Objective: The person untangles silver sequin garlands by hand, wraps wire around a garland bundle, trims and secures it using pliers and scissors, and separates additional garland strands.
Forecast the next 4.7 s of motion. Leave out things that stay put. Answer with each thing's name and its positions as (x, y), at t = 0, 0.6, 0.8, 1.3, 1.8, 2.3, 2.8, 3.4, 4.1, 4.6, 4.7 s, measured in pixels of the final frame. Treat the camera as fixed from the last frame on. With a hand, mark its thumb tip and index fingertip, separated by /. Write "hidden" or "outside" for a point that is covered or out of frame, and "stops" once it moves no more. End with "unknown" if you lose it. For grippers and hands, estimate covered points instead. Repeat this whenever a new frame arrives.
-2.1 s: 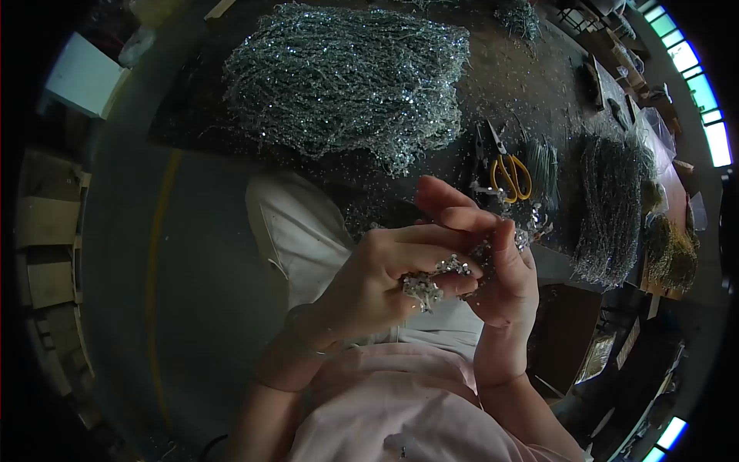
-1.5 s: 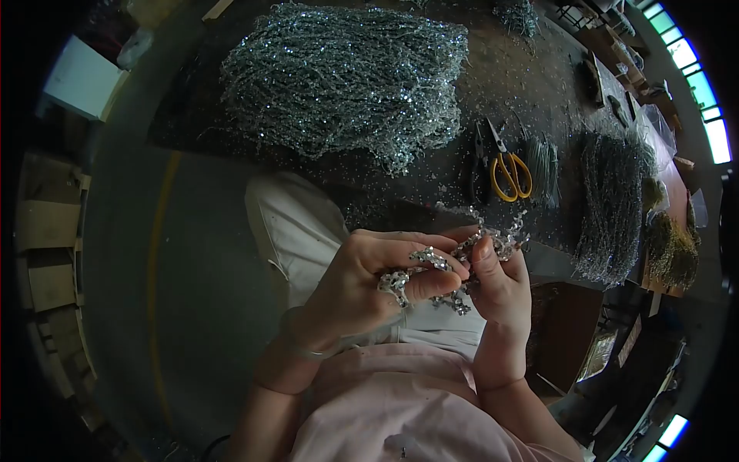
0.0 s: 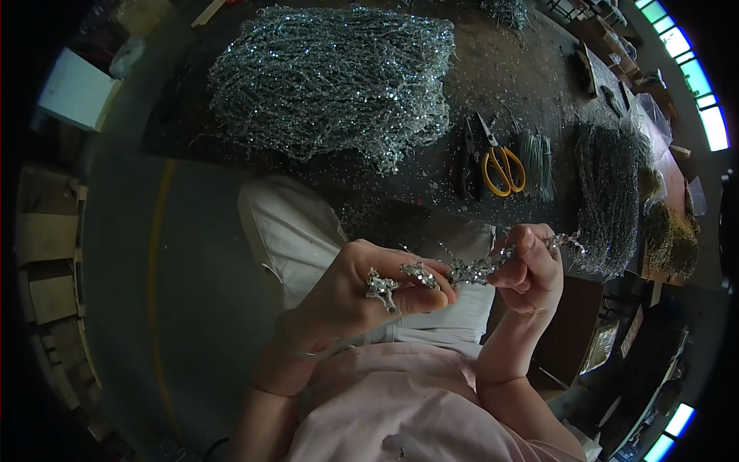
silver sequin garland bundle: (427, 275) (427, 274) (422, 270) (378, 240) (342, 249) (330, 244) (329, 241) (331, 246) (352, 246) (348, 237) (351, 238)
left hand: (441, 306)/(446, 293) (442, 305)/(445, 296) (432, 294)/(435, 283) (404, 268)/(408, 253) (361, 279)/(373, 261) (327, 257)/(354, 247) (315, 247)/(346, 245) (321, 267)/(348, 251) (382, 289)/(391, 270) (360, 255)/(383, 252) (362, 253)/(382, 257)
right hand: (525, 229)/(522, 268) (521, 245)/(525, 274) (529, 237)/(516, 268) (472, 275)/(476, 267) (475, 277)/(461, 260) (461, 293)/(455, 274) (486, 259)/(473, 246) (506, 196)/(492, 198) (435, 266)/(425, 226) (449, 277)/(443, 248) (451, 284)/(445, 249)

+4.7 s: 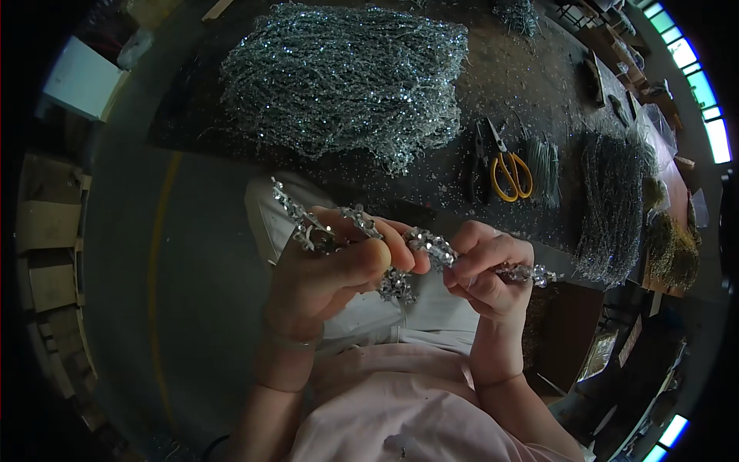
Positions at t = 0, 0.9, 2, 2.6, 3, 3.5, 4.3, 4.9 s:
silver sequin garland bundle: (369, 237) (398, 253) (406, 249) (397, 254) (306, 223) (224, 222) (194, 225) (416, 292)
small bunch of silver garland strands: hidden hidden hidden hidden (474, 238) (502, 224) (552, 226) (552, 276)
left hand: (384, 251)/(400, 257) (396, 217)/(416, 230) (437, 261)/(443, 223) (438, 260)/(442, 228) (275, 192)/(290, 185) (117, 206)/(124, 188) (100, 236)/(100, 228) (449, 316)/(461, 299)
right hand: (465, 285)/(460, 251) (452, 280)/(460, 239) (456, 239)/(464, 235) (448, 243)/(462, 238) (550, 201)/(527, 187) (636, 212)/(631, 187) (643, 207)/(640, 189) (482, 264)/(477, 234)

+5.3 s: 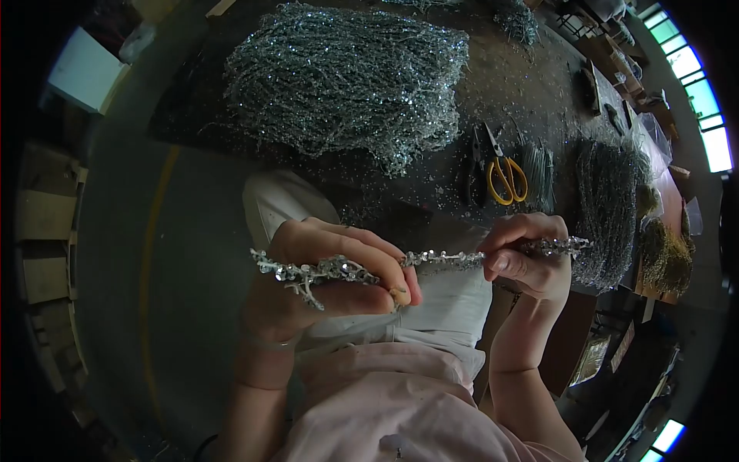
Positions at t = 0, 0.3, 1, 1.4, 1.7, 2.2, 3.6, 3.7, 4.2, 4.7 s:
silver sequin garland bundle: (341, 271) (356, 273) (322, 241) (285, 273) (308, 279) (302, 278) (315, 242) (316, 240) (299, 229) (295, 173)
small bunch of silver garland strands: (473, 256) (470, 249) (469, 217) (471, 104) outside outside hidden hidden hidden hidden
left hand: (395, 318)/(395, 293) (417, 315)/(416, 290) (370, 268)/(378, 252) (307, 300)/(322, 294) (329, 304)/(346, 300) (330, 305)/(342, 301) (345, 267)/(355, 263) (342, 264)/(352, 260) (323, 242)/(336, 247) (314, 163)/(334, 162)
right hand: (488, 268)/(487, 248) (480, 270)/(473, 247) (512, 203)/(516, 190) unknown

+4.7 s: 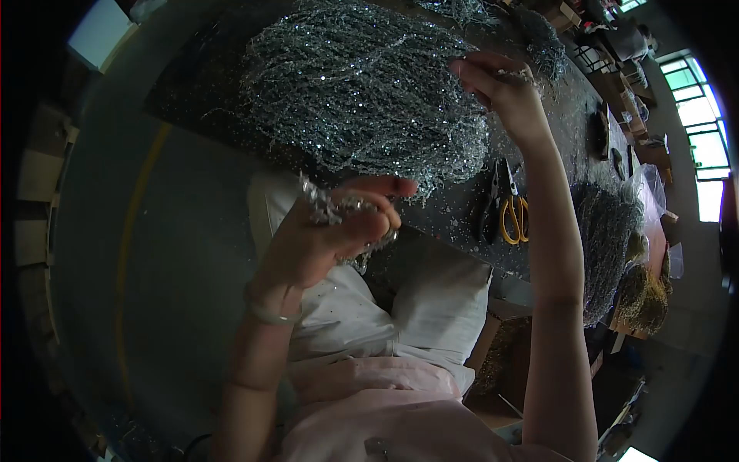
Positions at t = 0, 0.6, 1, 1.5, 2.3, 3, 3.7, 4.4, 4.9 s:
silver sequin garland bundle: (352, 225) (381, 185) (327, 137) (153, 85) (63, 175) (418, 296) (495, 305) (487, 331) (463, 311)
single silver garland strand: hidden (449, 121) (369, 84) outside hidden (509, 244) (540, 300) (532, 326) hidden
left hand: (381, 222)/(396, 217) (391, 80)/(406, 90) (262, 38)/(289, 30) unknown
right hand: (458, 70)/(459, 70) (439, 130)/(436, 104) (421, 111)/(426, 84) (430, 99)/(429, 92) (460, 50)/(461, 53) (563, 219)/(514, 187) (531, 325)/(549, 307) (536, 319)/(545, 304) (550, 323)/(542, 302)

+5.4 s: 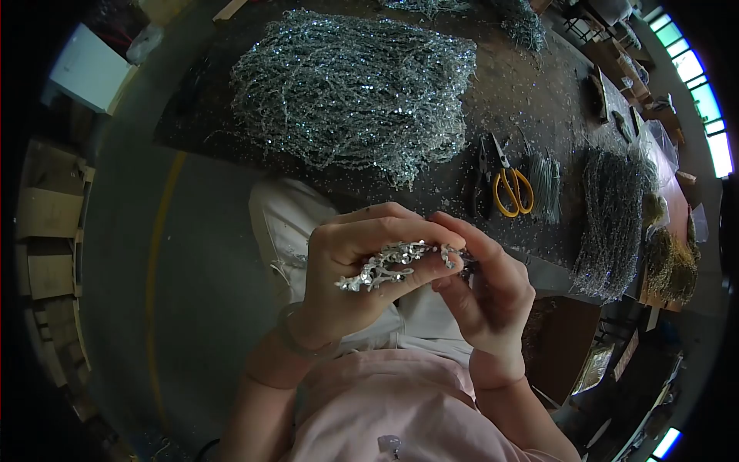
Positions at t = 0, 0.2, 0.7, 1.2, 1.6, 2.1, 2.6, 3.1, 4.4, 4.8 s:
silver sequin garland bundle: (396, 256) (394, 251) (399, 238) (417, 224) (481, 253) (454, 273) (362, 212) (444, 221) (439, 257) (437, 274)
left hand: (449, 265)/(455, 240) (449, 254)/(451, 230) (448, 240)/(441, 218) (448, 249)/(449, 211) (434, 256)/(464, 159) (451, 296)/(458, 259) (385, 194)/(373, 200) (428, 231)/(413, 224) (460, 278)/(444, 303) (455, 301)/(439, 316)
right hand: (423, 288)/(445, 215) (431, 268)/(458, 203) (433, 252)/(458, 197) (447, 239)/(463, 217) (530, 222)/(485, 233) (559, 260)/(502, 272) (483, 216)/(472, 218) (437, 263)/(435, 240) (465, 272)/(463, 248) (457, 296)/(446, 266)

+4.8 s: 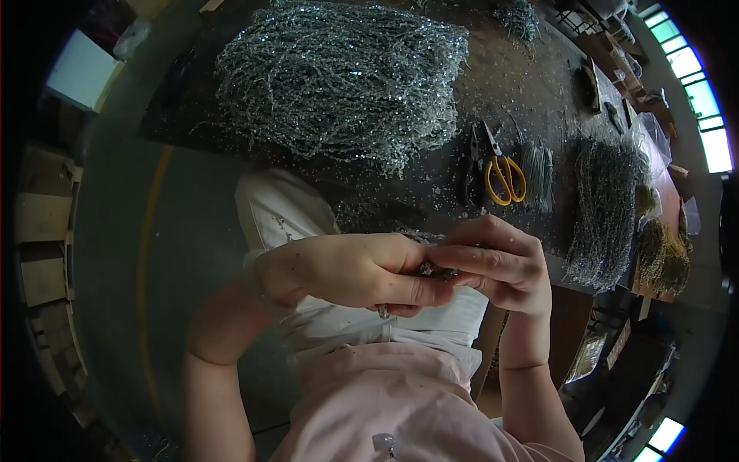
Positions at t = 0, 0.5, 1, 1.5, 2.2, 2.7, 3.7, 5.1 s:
silver sequin garland bundle: (432, 266) (426, 253) (432, 251) (431, 241) (395, 240) (391, 242) (403, 237) (439, 251)
thin green tie wire: hidden hidden hidden hidden hidden (537, 165) (538, 148) hidden
left hand: (451, 294)/(434, 309) (451, 273)/(445, 232) (443, 268)/(432, 244) (429, 246)/(418, 240) (387, 252)/(372, 241) (379, 257)/(362, 248) (378, 250)/(361, 237) (425, 242)/(439, 239)
right hand: (453, 288)/(441, 257) (452, 256)/(454, 232) (450, 257)/(453, 231) (466, 254)/(478, 184) (533, 165)/(542, 164) (534, 162)/(542, 169) (547, 140)/(543, 135) (420, 284)/(428, 265)

